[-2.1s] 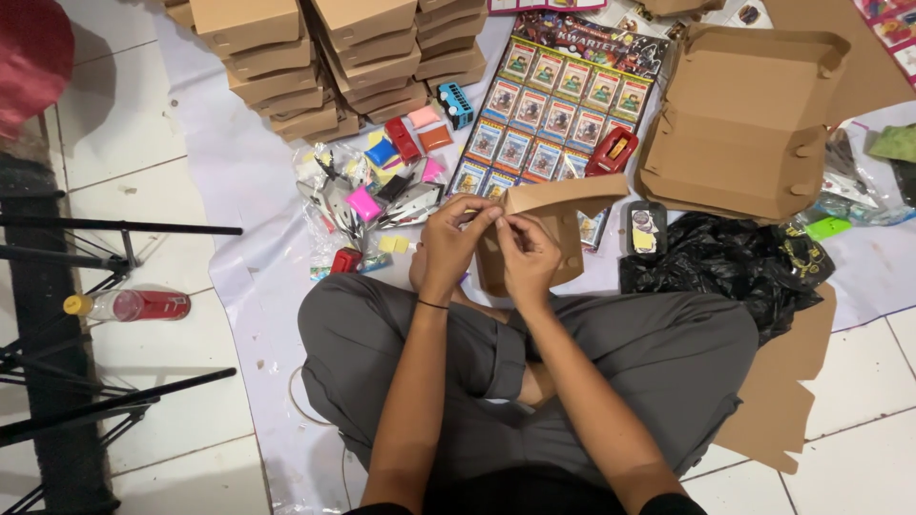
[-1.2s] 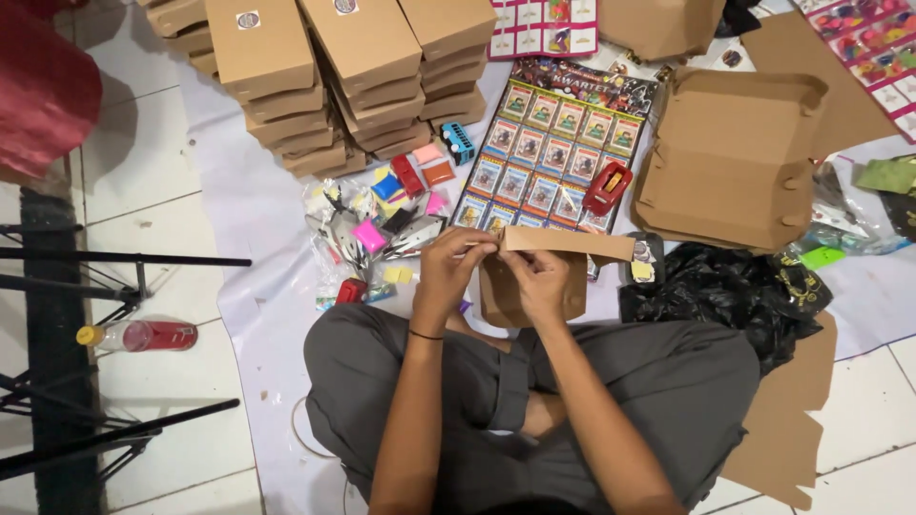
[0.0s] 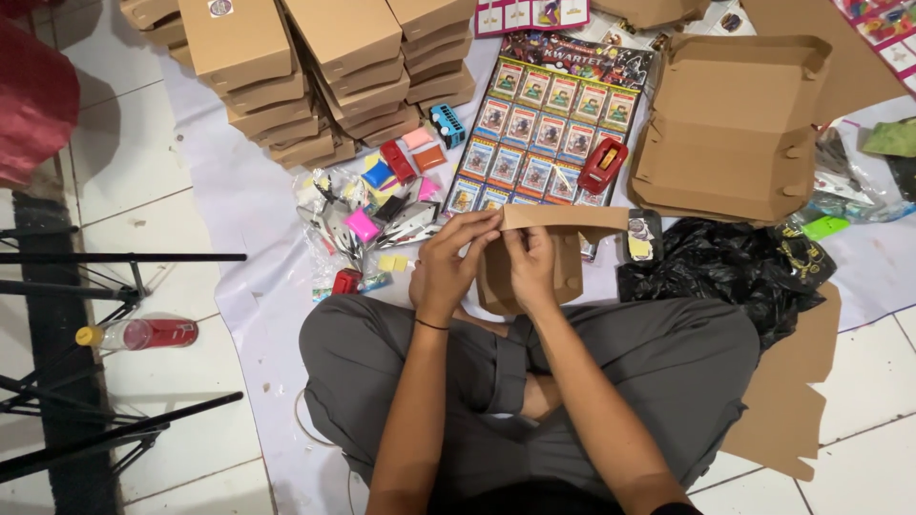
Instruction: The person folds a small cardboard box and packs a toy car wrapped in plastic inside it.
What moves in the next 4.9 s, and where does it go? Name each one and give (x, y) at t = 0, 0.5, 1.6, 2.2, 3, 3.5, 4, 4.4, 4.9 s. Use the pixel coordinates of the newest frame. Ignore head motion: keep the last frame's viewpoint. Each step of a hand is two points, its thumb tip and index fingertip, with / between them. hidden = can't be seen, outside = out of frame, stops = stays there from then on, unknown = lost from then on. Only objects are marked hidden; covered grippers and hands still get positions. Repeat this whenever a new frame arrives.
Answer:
small brown cardboard box: (547, 253) (542, 241) (552, 262) (504, 248) (510, 233) (519, 227) stops
black plastic bag: hidden hidden hidden hidden hidden (704, 249) (656, 243) (535, 312) (518, 308)
left hand: (498, 231)/(502, 224) (491, 226)/(494, 226) (498, 233)/(485, 203) (450, 217)/(445, 197) (463, 216)/(446, 189) (449, 221)/(418, 190) (513, 274)/(503, 241) (486, 302)/(474, 263) (483, 309)/(493, 280)
right hand: (508, 230)/(508, 213) (506, 233)/(509, 219) (505, 234)/(503, 227) (573, 267)/(605, 238) (577, 225)/(586, 210) (706, 258)/(738, 238) (690, 267)/(692, 260) (539, 352)/(529, 327) (580, 348)/(566, 322)

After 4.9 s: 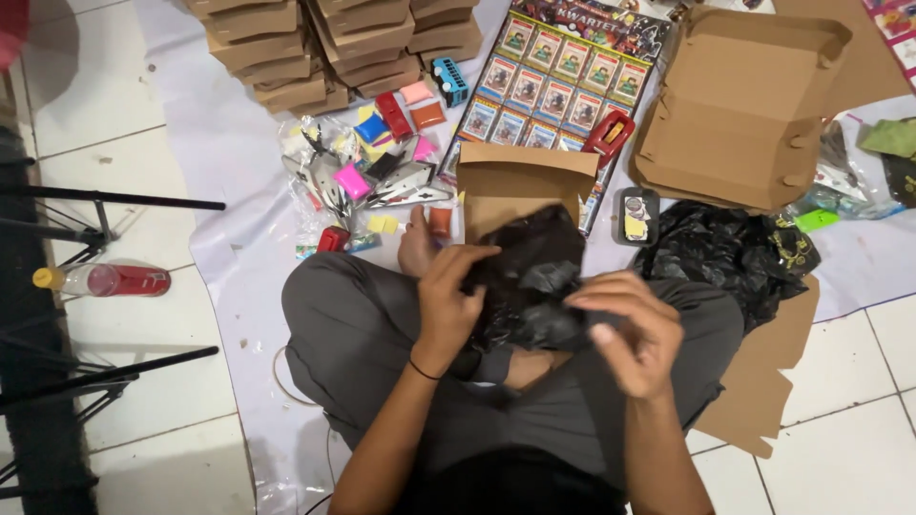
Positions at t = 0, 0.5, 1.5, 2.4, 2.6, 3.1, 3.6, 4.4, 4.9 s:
black plastic bag: (527, 282) (512, 299) (538, 309) stops
red toy bus: (394, 116) (394, 116) (402, 120) (525, 217) (534, 240) (536, 233) (532, 242) (526, 263) (530, 241)
left hand: (485, 281)/(500, 252) (465, 289)/(487, 253) (419, 138)/(381, 102) (499, 228)/(501, 205) (508, 241)/(514, 226) (496, 237)/(495, 222) (529, 264)/(505, 219) (487, 261)/(518, 222) (494, 247)/(494, 229)
right hand: (591, 326)/(577, 299) (567, 284)/(567, 278) (602, 281)/(611, 252) (587, 248)/(584, 202) (553, 248)/(552, 206) (554, 245)/(558, 230) (520, 263)/(557, 245) (519, 274)/(542, 232) (539, 263)/(561, 217)

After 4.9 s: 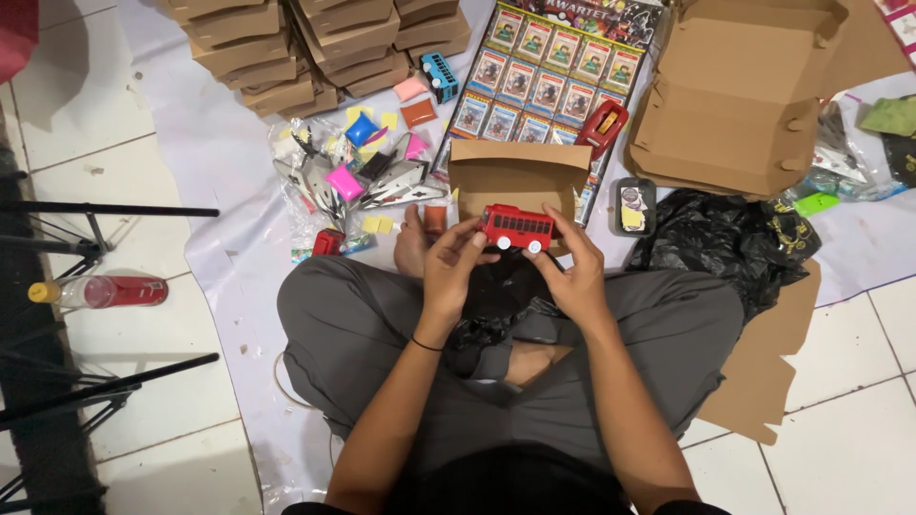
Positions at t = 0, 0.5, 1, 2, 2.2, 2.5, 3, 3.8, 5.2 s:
red toy bus: (517, 229) (525, 230) (512, 239) (499, 240) (507, 238) (519, 240) (534, 235) (515, 216) (511, 217)
left hand: (482, 236)/(482, 217) (497, 249)/(491, 211) (485, 233)/(494, 220) (458, 228)/(507, 226) (464, 229)/(497, 222) (492, 233)/(490, 216) (522, 256)/(515, 234) (498, 241)/(505, 226) (490, 235)/(507, 240)
right hand: (528, 251)/(548, 203) (541, 244)/(555, 203) (507, 273)/(540, 220) (502, 260)/(523, 217) (509, 259)/(529, 216) (544, 235)/(543, 212) (558, 233)/(568, 201) (541, 249)/(536, 218) (522, 249)/(531, 251)

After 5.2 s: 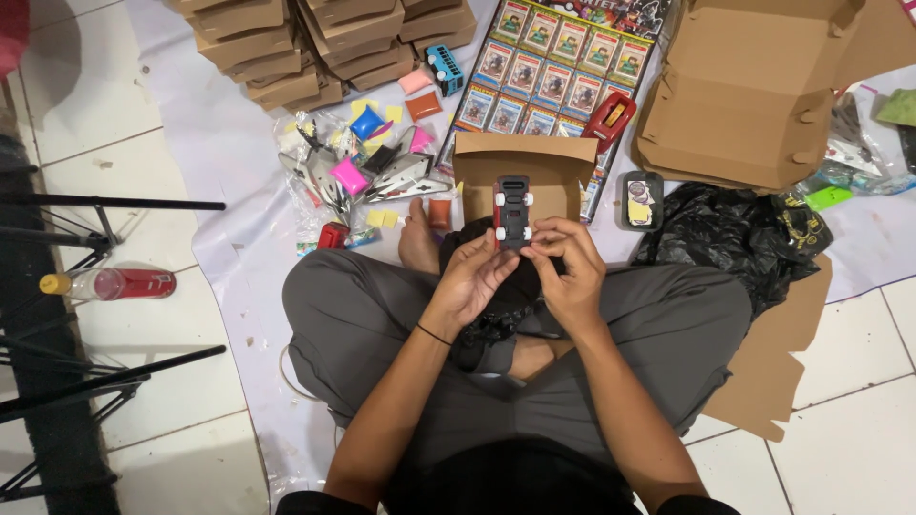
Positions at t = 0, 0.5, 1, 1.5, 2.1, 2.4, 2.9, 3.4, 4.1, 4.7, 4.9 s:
black plastic bag: (510, 292) (510, 292) (510, 292) (510, 292) (503, 262) (487, 259) (525, 249) (548, 251) (557, 281) (556, 219) (569, 218)
red toy bus: (512, 212) (516, 216) (542, 236) (535, 256) (557, 336) (522, 306) hidden hidden hidden hidden hidden
left hand: (491, 229)/(508, 234) (487, 230)/(511, 232) (495, 240)/(519, 240) (528, 272)/(524, 221) (477, 284)/(486, 260) (502, 285)/(512, 270) (559, 326)/(573, 312) (587, 379)/(594, 331) (520, 239)/(502, 209) (496, 230)/(489, 227) (526, 250)/(503, 234)
right hand: (523, 244)/(532, 246) (558, 228)/(556, 208) (555, 233)/(548, 211) (526, 254)/(529, 230) (557, 338)/(537, 300) (524, 284)/(522, 258) (539, 264)/(534, 262) (575, 297)/(570, 290) (636, 251)/(635, 238) (557, 262)/(574, 233) (557, 219)/(595, 185)

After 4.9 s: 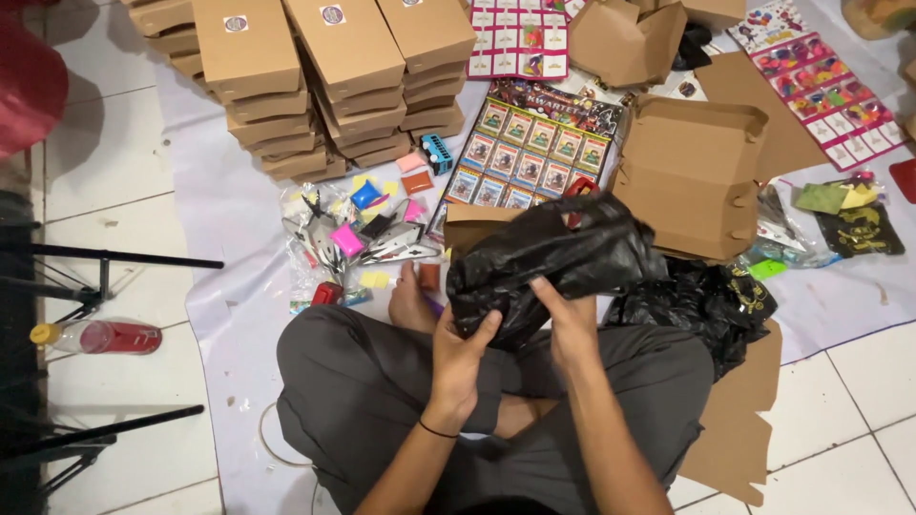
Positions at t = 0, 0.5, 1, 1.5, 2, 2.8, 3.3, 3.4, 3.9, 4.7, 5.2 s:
small brown cardboard box: (481, 223) (481, 223) (481, 223) (481, 223) (481, 223) (481, 223) (481, 223) (481, 223) (481, 223) (481, 223) (502, 266)
black plastic bag: (548, 263) (509, 302) (492, 281) (515, 294) (523, 311) (509, 298) (510, 286) (512, 285) (508, 266) (495, 279) (495, 279)
left hand: (508, 305)/(487, 292) (528, 359)/(510, 312) (508, 307)/(483, 269) (522, 318)/(505, 294) (514, 319)/(505, 266) (512, 330)/(516, 320) (502, 306)/(493, 287) (499, 306)/(490, 294) (500, 260)/(498, 243) (469, 244)/(456, 256) (435, 201)/(442, 221)
right hand: (533, 280)/(563, 254) (518, 282)/(530, 274) (573, 289)/(586, 258) (523, 324)/(540, 272) (532, 303)/(541, 275) (531, 304)/(523, 295) (519, 309)/(551, 254) (517, 310)/(528, 268) (520, 268)/(512, 250) (586, 243)/(576, 252) (552, 213)/(555, 246)

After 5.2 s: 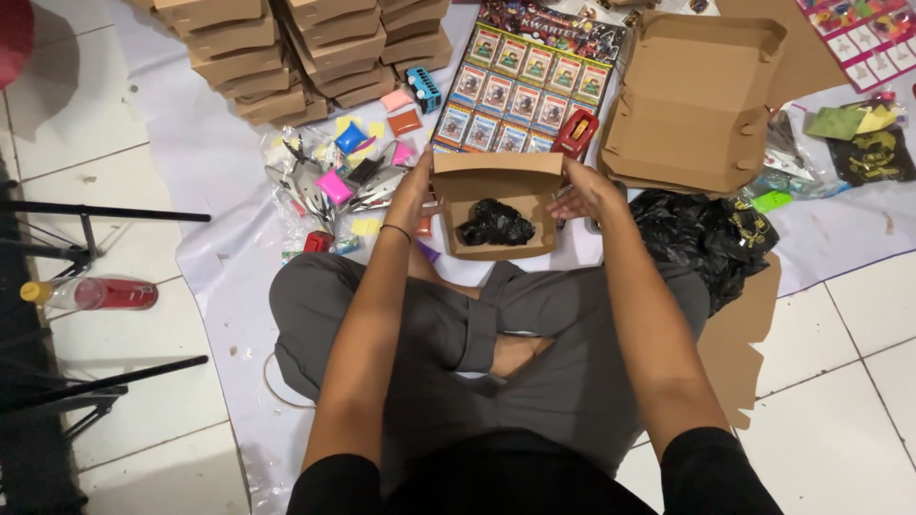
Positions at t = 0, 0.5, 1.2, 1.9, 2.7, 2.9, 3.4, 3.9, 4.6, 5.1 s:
small brown cardboard box: (497, 205) (493, 222) (494, 213) (497, 188) (495, 188) (493, 189) (495, 193) (496, 193) (500, 190) (505, 183)
left hand: (427, 143)/(436, 166) (448, 187)/(438, 194) (454, 207)/(434, 217) (456, 193)/(442, 198) (449, 204)/(398, 216) (450, 202)/(418, 208) (452, 207)/(442, 212) (451, 203)/(441, 213) (447, 207)/(447, 187) (450, 191)/(451, 184)
right hand: (553, 153)/(556, 189) (544, 199)/(550, 202) (538, 205)/(547, 220) (544, 198)/(550, 200) (547, 197)/(548, 199) (548, 198)/(549, 200) (549, 201)/(551, 200) (550, 201)/(549, 199) (545, 205)/(550, 202) (553, 197)/(550, 196)

